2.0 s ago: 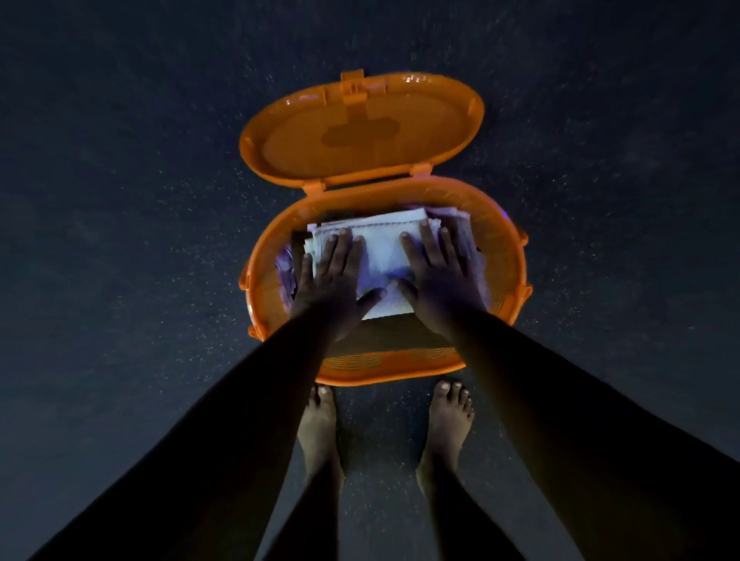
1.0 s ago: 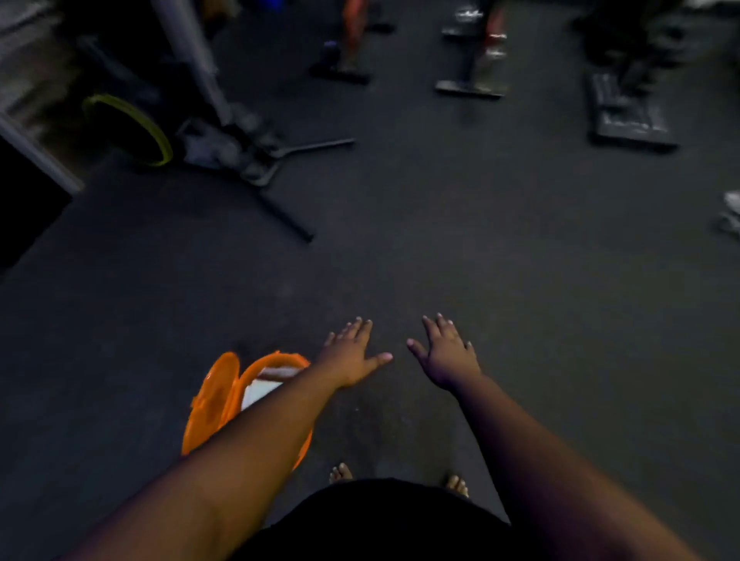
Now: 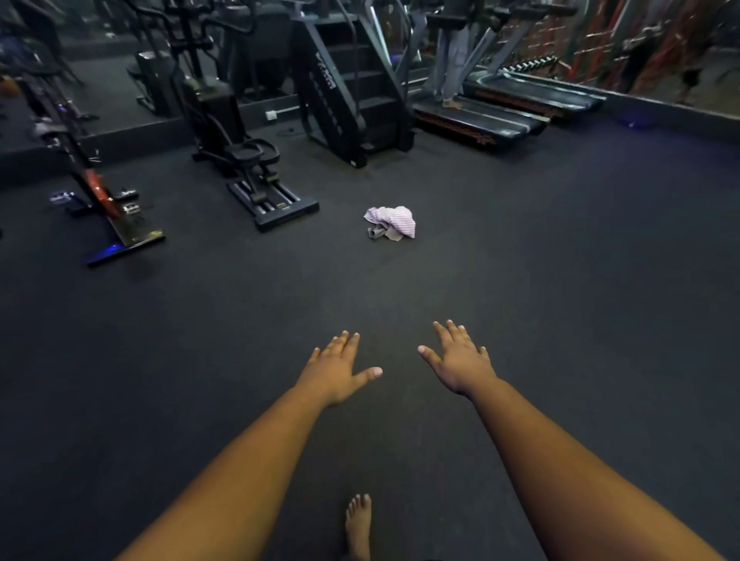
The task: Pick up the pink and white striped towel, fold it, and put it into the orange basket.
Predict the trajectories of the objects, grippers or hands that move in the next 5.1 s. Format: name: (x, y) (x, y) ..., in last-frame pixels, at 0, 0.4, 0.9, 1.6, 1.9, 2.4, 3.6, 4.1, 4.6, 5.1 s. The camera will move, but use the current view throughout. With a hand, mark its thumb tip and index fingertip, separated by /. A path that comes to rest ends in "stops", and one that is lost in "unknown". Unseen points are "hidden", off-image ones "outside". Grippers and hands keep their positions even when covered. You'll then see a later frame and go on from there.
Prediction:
pink and white striped towel: (394, 219) (394, 219) (394, 219) (394, 219) (394, 219) (394, 219) (391, 212) (394, 158) (407, 149) (390, 185)
left hand: (380, 362)/(355, 325) (400, 271)/(381, 249) (436, 217)/(417, 204) (426, 178)/(412, 174) (420, 160)/(407, 161) (416, 138)/(401, 148) (388, 209)/(380, 213) (396, 160)/(383, 165) (403, 133)/(385, 153) (408, 178)/(396, 193)
right hand: (421, 341)/(438, 317) (430, 263)/(446, 251) (461, 214)/(471, 207) (447, 173)/(455, 170) (439, 160)/(446, 160) (428, 148)/(432, 150) (407, 212)/(409, 214) (405, 162)/(406, 159) (390, 137)/(389, 141) (374, 163)/(374, 167)

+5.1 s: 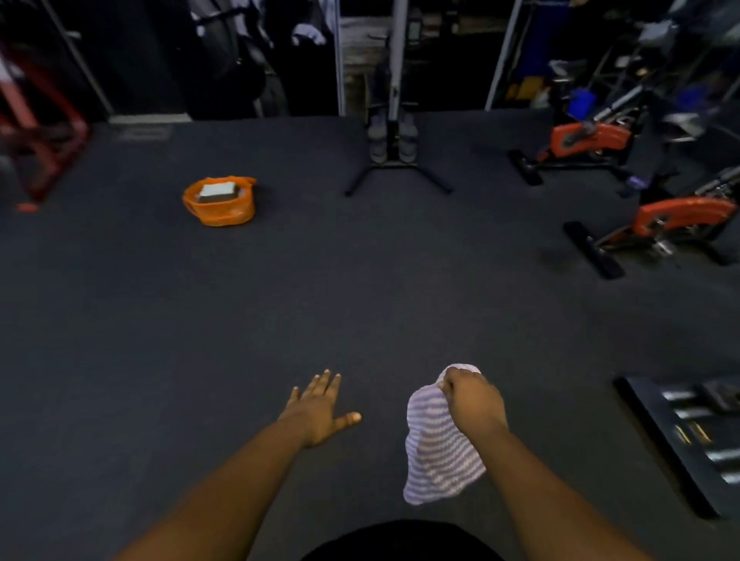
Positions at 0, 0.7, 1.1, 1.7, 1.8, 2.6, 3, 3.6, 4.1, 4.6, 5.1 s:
pink and white striped towel: (437, 445) (283, 292) (225, 247) (160, 163) (161, 157) (135, 122) (126, 112) (149, 106) (149, 101) (138, 107) (130, 93)
left hand: (358, 413)/(337, 369) (220, 271)/(196, 265) (161, 225)/(148, 231) (142, 143)/(136, 138) (138, 133)/(141, 135) (109, 79)/(109, 88) (118, 64)/(123, 68) (64, 112)/(61, 117) (120, 66)/(120, 67) (80, 61)/(84, 67) (88, 31)/(83, 35)
right hand: (452, 384)/(445, 384) (271, 234)/(277, 238) (208, 189)/(213, 194) (141, 115)/(143, 119) (138, 101)/(141, 107) (145, 81)/(144, 79) (126, 76)/(128, 74) (178, 51)/(179, 59) (126, 59)/(127, 50) (158, 72)/(169, 75) (143, 69)/(148, 68)

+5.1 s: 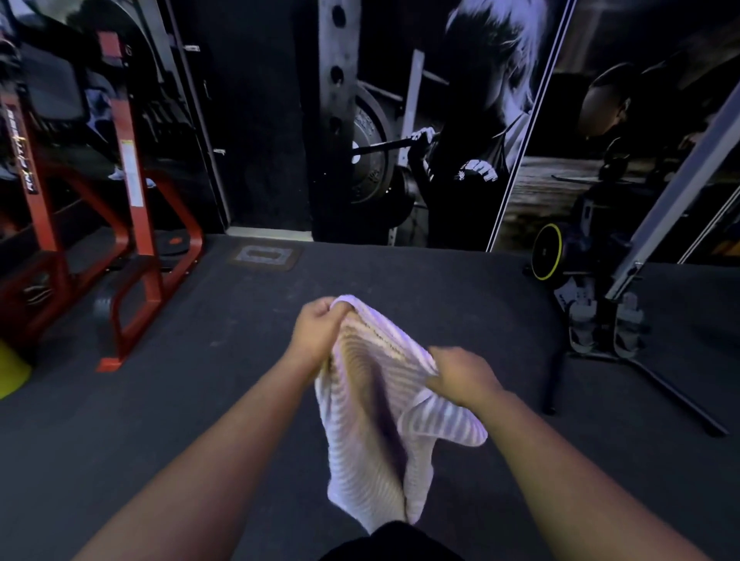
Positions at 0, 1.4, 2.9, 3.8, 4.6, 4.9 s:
pink and white striped towel: (379, 411) (395, 409) (390, 426) (398, 364) (371, 341) (389, 397)
left hand: (348, 307)/(339, 321) (331, 323)/(333, 321) (360, 361)/(367, 364) (348, 274)/(346, 279) (335, 230)/(363, 248) (357, 355)/(354, 352)
right hand: (428, 375)/(437, 369) (438, 368)/(457, 371) (421, 355)/(437, 359) (474, 278)/(491, 271) (422, 349)/(421, 339) (459, 304)/(455, 302)

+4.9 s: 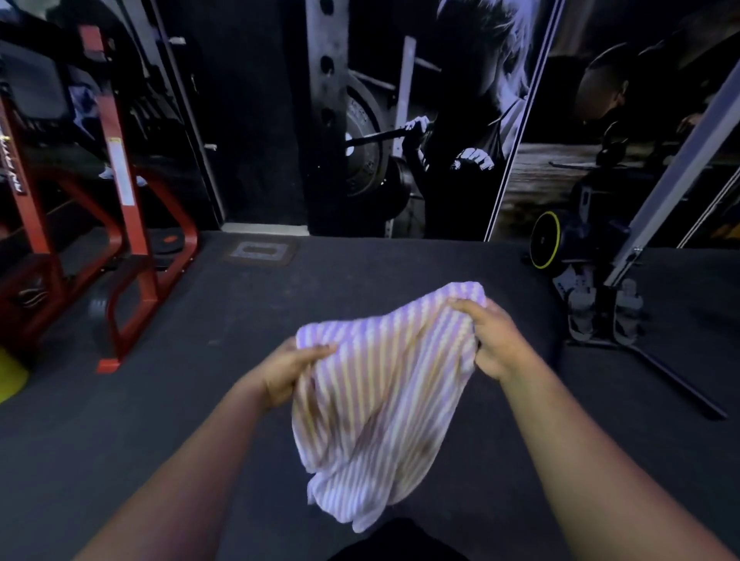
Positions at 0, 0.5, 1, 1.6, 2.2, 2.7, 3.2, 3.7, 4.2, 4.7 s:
pink and white striped towel: (382, 399) (366, 387) (368, 404) (398, 400) (381, 397) (377, 401) (388, 395) (379, 399) (396, 350) (392, 366)
left hand: (347, 357)/(345, 353) (332, 332)/(327, 339) (338, 354)/(342, 358) (355, 363)/(351, 357) (313, 308)/(323, 309) (331, 309)/(310, 318) (323, 331)/(321, 332) (330, 336)/(320, 295) (329, 269)/(323, 272) (324, 277)/(328, 280)
right hand: (452, 301)/(448, 299) (446, 312)/(439, 311) (451, 328)/(439, 322) (469, 307)/(456, 312) (470, 310)/(449, 323) (432, 326)/(440, 332) (454, 331)/(454, 337) (465, 348)/(467, 321) (482, 313)/(497, 288) (464, 325)/(455, 327)

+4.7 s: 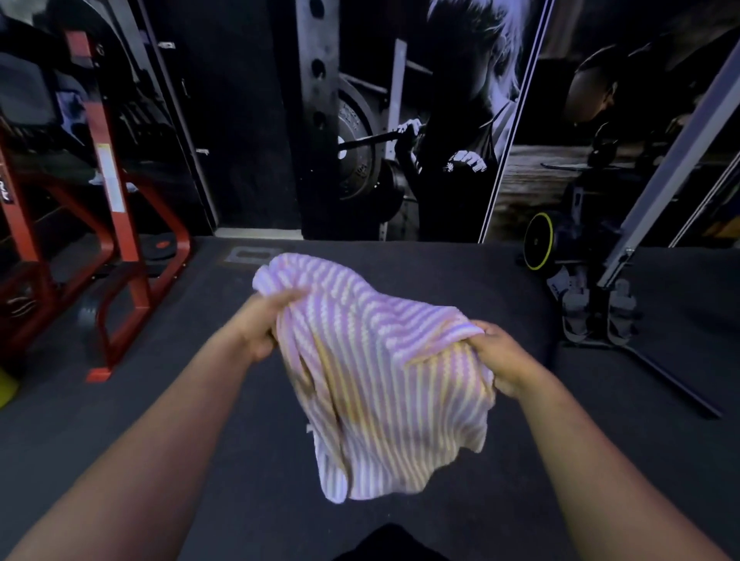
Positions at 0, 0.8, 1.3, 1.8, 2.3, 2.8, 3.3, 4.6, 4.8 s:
pink and white striped towel: (379, 376) (373, 396) (379, 396) (367, 399) (374, 384) (396, 388) (440, 392) (364, 362) (367, 375)
left hand: (308, 286)/(314, 288) (304, 345)/(291, 350) (305, 382)/(290, 372) (280, 324)/(266, 325) (294, 346)/(291, 341) (304, 317)/(300, 320) (419, 326)/(408, 344) (345, 366)/(339, 378) (347, 383)/(339, 393)
right hand: (452, 332)/(443, 334) (459, 347)/(455, 356) (439, 353)/(458, 324) (457, 340)/(457, 327) (469, 362)/(468, 353) (481, 327)/(500, 341) (427, 349)/(421, 347) (386, 365)/(404, 367) (387, 381)/(403, 374)

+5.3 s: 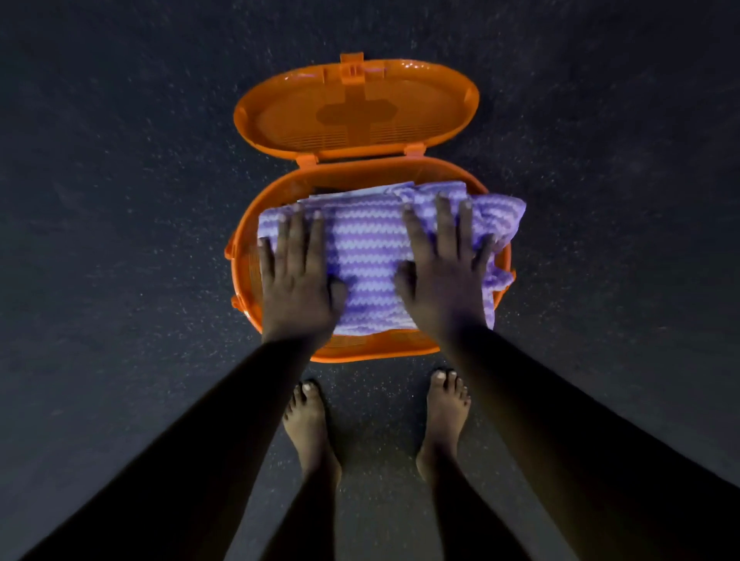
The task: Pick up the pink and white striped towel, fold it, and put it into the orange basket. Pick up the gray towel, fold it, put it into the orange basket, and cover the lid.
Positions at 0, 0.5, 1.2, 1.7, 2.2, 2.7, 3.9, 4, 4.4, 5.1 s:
pink and white striped towel: (379, 260) (374, 242) (415, 270) (415, 270) (415, 270) (415, 270) hidden hidden hidden hidden
left hand: (342, 273)/(309, 218) (372, 268)/(340, 215) (371, 277)/(337, 218) outside/(506, 560) unknown
right hand: (401, 266)/(417, 206) (385, 260)/(410, 210) (391, 271)/(417, 218) outside unknown

